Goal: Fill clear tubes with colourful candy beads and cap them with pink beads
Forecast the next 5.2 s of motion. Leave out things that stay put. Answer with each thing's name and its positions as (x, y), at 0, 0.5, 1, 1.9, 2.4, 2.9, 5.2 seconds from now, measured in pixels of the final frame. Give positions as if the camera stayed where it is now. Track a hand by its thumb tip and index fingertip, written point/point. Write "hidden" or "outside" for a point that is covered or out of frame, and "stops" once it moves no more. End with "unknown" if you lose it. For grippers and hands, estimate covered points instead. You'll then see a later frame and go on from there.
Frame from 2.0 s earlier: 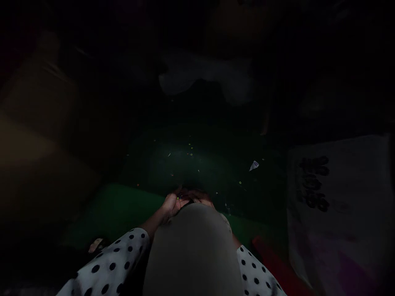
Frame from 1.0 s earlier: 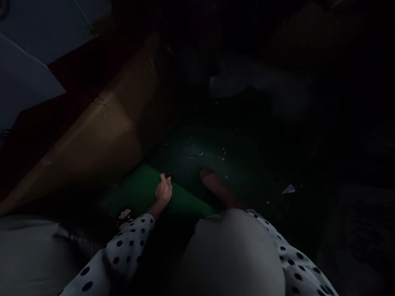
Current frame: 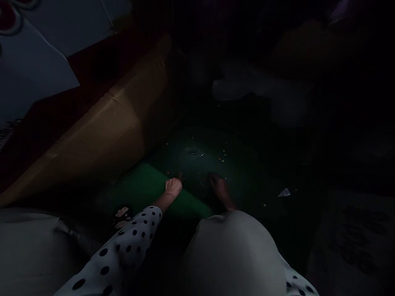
left hand: (184, 181)/(183, 176) (189, 183)/(189, 186) unknown
right hand: (210, 179)/(206, 176) (204, 183)/(200, 182) (188, 191)/(183, 190) (206, 182)/(202, 178) (197, 145)/(196, 144) (186, 141)/(183, 138) unknown

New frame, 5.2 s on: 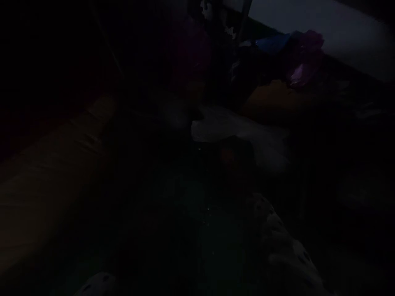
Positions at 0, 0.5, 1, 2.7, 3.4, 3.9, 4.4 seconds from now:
handful of colourful candy beads: hidden hidden hidden hidden (168, 267) (174, 260) (149, 261)

